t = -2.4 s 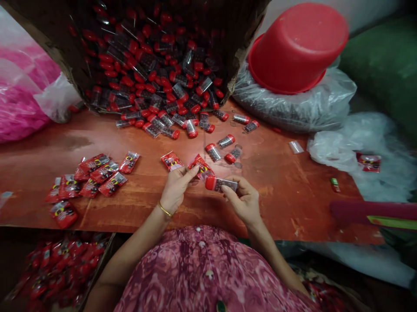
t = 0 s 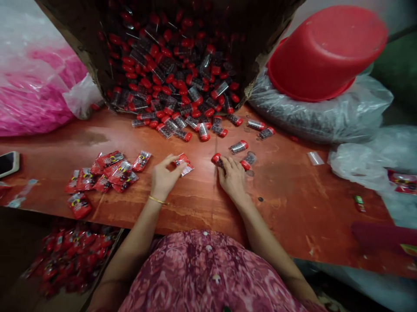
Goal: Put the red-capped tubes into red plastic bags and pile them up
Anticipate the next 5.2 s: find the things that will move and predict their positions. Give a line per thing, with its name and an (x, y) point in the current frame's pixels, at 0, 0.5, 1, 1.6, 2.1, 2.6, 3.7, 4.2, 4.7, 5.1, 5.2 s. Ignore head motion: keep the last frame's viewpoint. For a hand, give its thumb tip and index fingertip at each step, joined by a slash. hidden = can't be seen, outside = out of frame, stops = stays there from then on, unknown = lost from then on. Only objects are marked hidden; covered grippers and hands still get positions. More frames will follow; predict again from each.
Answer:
red-capped clear tube: (219, 160) (222, 162) (222, 162) (222, 162) (223, 168) (217, 182) (207, 179) hidden hidden hidden hidden
red printed plastic bag: (183, 164) (184, 163) (200, 162) (197, 166) (189, 163) (195, 171) (188, 166) (193, 166) (96, 171) stops
red-capped clear tube: (248, 161) (248, 161) (248, 161) (248, 161) (248, 161) (248, 161) (248, 161) (248, 161) (248, 160) (223, 163) (221, 163)
left hand: (180, 163)/(176, 157) (188, 162)/(188, 159) (202, 168)/(200, 170) (200, 168)/(199, 171) (190, 163)/(190, 166) (194, 167)/(193, 170) (202, 170)/(201, 171) (206, 172)/(206, 174) (110, 158)/(131, 155) (186, 164)/(185, 160) (184, 162)/(184, 160)
right hand: (220, 167)/(219, 158) (206, 171)/(204, 165) (204, 167)/(201, 173) (208, 166)/(205, 176) (221, 171)/(222, 171) (215, 182)/(216, 184) (204, 179)/(203, 181) (204, 178)/(208, 180) (246, 160)/(248, 154) (218, 165)/(224, 157) (215, 166)/(218, 159)

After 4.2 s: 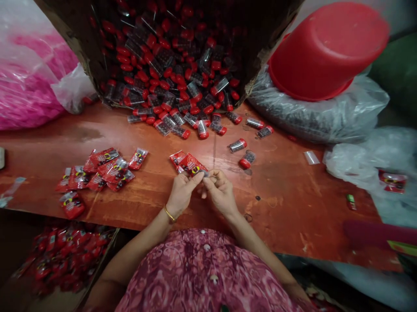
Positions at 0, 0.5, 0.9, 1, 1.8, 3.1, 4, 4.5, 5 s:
red printed plastic bag: (194, 166) (89, 172) stops
red-capped clear tube: (247, 159) (247, 158) (222, 161) (220, 162) (224, 162) (218, 183) (216, 187) (214, 188) (212, 189)
red printed plastic bag: (177, 159) (177, 159) (181, 162) (183, 161) (194, 166) (194, 169) (193, 172) (192, 166) (197, 171)
left hand: (205, 171)/(205, 173) (105, 156)/(127, 153) (185, 162)/(183, 158) (183, 160)/(182, 158) (199, 166)/(198, 168) (196, 163)/(197, 167) (195, 163)/(195, 168) (195, 167)/(193, 168) (197, 166)/(195, 172)
right hand: (204, 177)/(207, 178) (245, 159)/(247, 153) (216, 164)/(223, 156) (213, 164)/(216, 157) (203, 164)/(201, 175) (227, 181)/(220, 181) (226, 184)/(218, 184) (223, 184)/(215, 184) (223, 186)/(215, 186)

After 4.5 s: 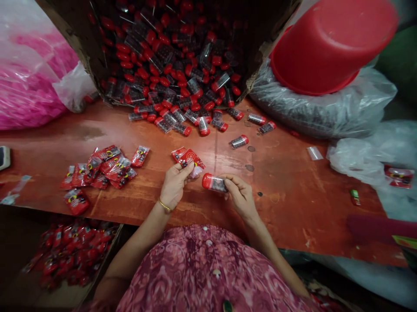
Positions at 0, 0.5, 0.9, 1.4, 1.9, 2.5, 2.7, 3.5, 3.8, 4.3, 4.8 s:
red-capped clear tube: (215, 184) (214, 185) (215, 185) (213, 184) (206, 180) (198, 174) hidden hidden hidden hidden hidden
red printed plastic bag: (194, 162) (198, 168) (193, 168) (197, 171) (193, 163) (189, 165) (192, 164) (101, 199) stops
red-capped clear tube: (239, 141) (239, 141) (239, 141) (239, 141) (239, 141) (239, 141) (239, 141) (220, 152) (218, 156) (219, 160) (219, 160)
red printed plastic bag: (179, 154) (179, 154) (179, 154) (179, 154) (179, 154) (179, 154) (179, 154) (179, 154) (183, 158) (194, 155) (194, 159)
left hand: (197, 163)/(194, 164) (198, 162)/(196, 169) (196, 162)/(195, 167) (200, 165)/(198, 168) (206, 168)/(203, 169) (199, 164)/(198, 166) (201, 167)/(203, 168) (182, 157)/(178, 151) (183, 158)/(184, 156) (190, 158)/(186, 150) (200, 161)/(201, 166)

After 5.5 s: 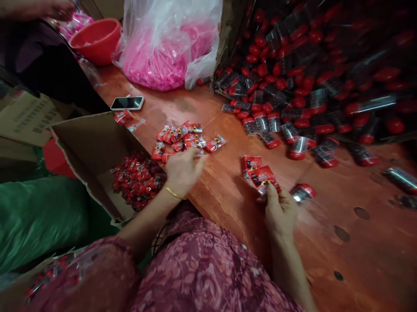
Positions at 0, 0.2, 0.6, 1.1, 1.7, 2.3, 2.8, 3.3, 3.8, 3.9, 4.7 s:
red printed plastic bag: (171, 158) (174, 157) (174, 157) (179, 158) (234, 159) (267, 184) (265, 177) (257, 176) (247, 167) (247, 167) (243, 167)
left hand: (207, 157)/(200, 154) (177, 157)/(165, 155) (177, 161)/(168, 155) (177, 163)/(171, 161) (229, 165)/(219, 165) (256, 180)/(256, 173) (250, 177)/(254, 173) (250, 179)/(247, 174) (241, 173)/(235, 168) (241, 172)/(236, 169) (238, 171)/(237, 173)
right hand: (269, 184)/(263, 193) (270, 184)/(265, 193) (268, 185)/(262, 193) (266, 185)/(258, 191) (250, 178)/(243, 174) (252, 184)/(249, 180) (255, 183)/(249, 183) (254, 183)/(246, 189) (235, 176)/(238, 186) (234, 177)/(238, 186) (245, 181)/(237, 179)

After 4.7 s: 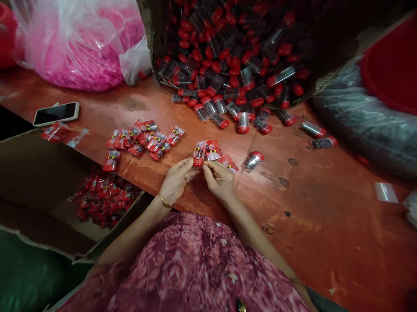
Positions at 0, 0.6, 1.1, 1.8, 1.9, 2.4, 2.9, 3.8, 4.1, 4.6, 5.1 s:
red printed plastic bag: (199, 154) (202, 157) (197, 155) (194, 160) (190, 160) (141, 157) stops
red-capped clear tube: (253, 160) (253, 160) (253, 160) (253, 160) (253, 160) (253, 160) (253, 160) (253, 160) (253, 160) (254, 156) (259, 180)
left hand: (196, 160)/(197, 161) (205, 167)/(201, 155) (198, 164)/(192, 153) (196, 170)/(191, 159) (193, 168)/(188, 159) (152, 160)/(131, 148) (226, 158)/(222, 150) (231, 166)/(229, 166) (233, 162)/(231, 165) (228, 150)/(222, 157) (230, 155)/(225, 162)
right hand: (204, 167)/(198, 167) (208, 168)/(205, 174) (212, 168)/(209, 175) (197, 171)/(196, 176) (194, 174)/(193, 178) (216, 170)/(213, 171) (231, 167)/(235, 160) (236, 169)/(236, 169) (236, 167)/(234, 172) (249, 155)/(260, 163) (259, 182)/(256, 178)

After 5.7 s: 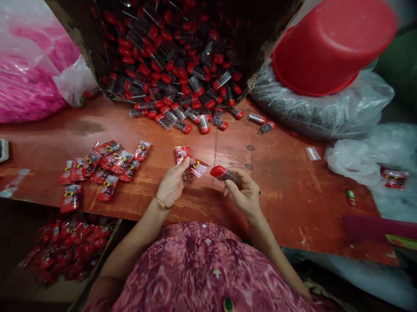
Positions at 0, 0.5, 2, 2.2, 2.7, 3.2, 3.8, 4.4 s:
red-capped clear tube: (225, 175) (217, 179) (208, 169) (207, 170) (197, 168) hidden hidden hidden
red printed plastic bag: (198, 168) (198, 170) (192, 160) (191, 159) (183, 160) (172, 162) (135, 172) (132, 171)
red-capped clear tube: (204, 124) (204, 124) (204, 124) (204, 124) (204, 124) (204, 124) (203, 125) (214, 161)
left hand: (193, 157)/(194, 165) (197, 160)/(196, 167) (205, 164)/(201, 163) (203, 165)/(201, 165) (196, 162)/(200, 169) (187, 165)/(189, 171) (142, 167)/(147, 170) (170, 164)/(168, 157)
right hand: (224, 181)/(223, 172) (222, 184)/(212, 182) (208, 172)/(207, 172) (206, 172)/(206, 172) (203, 172)/(196, 172) (184, 168)/(185, 172) (198, 135)/(201, 128) (210, 163)/(214, 155)

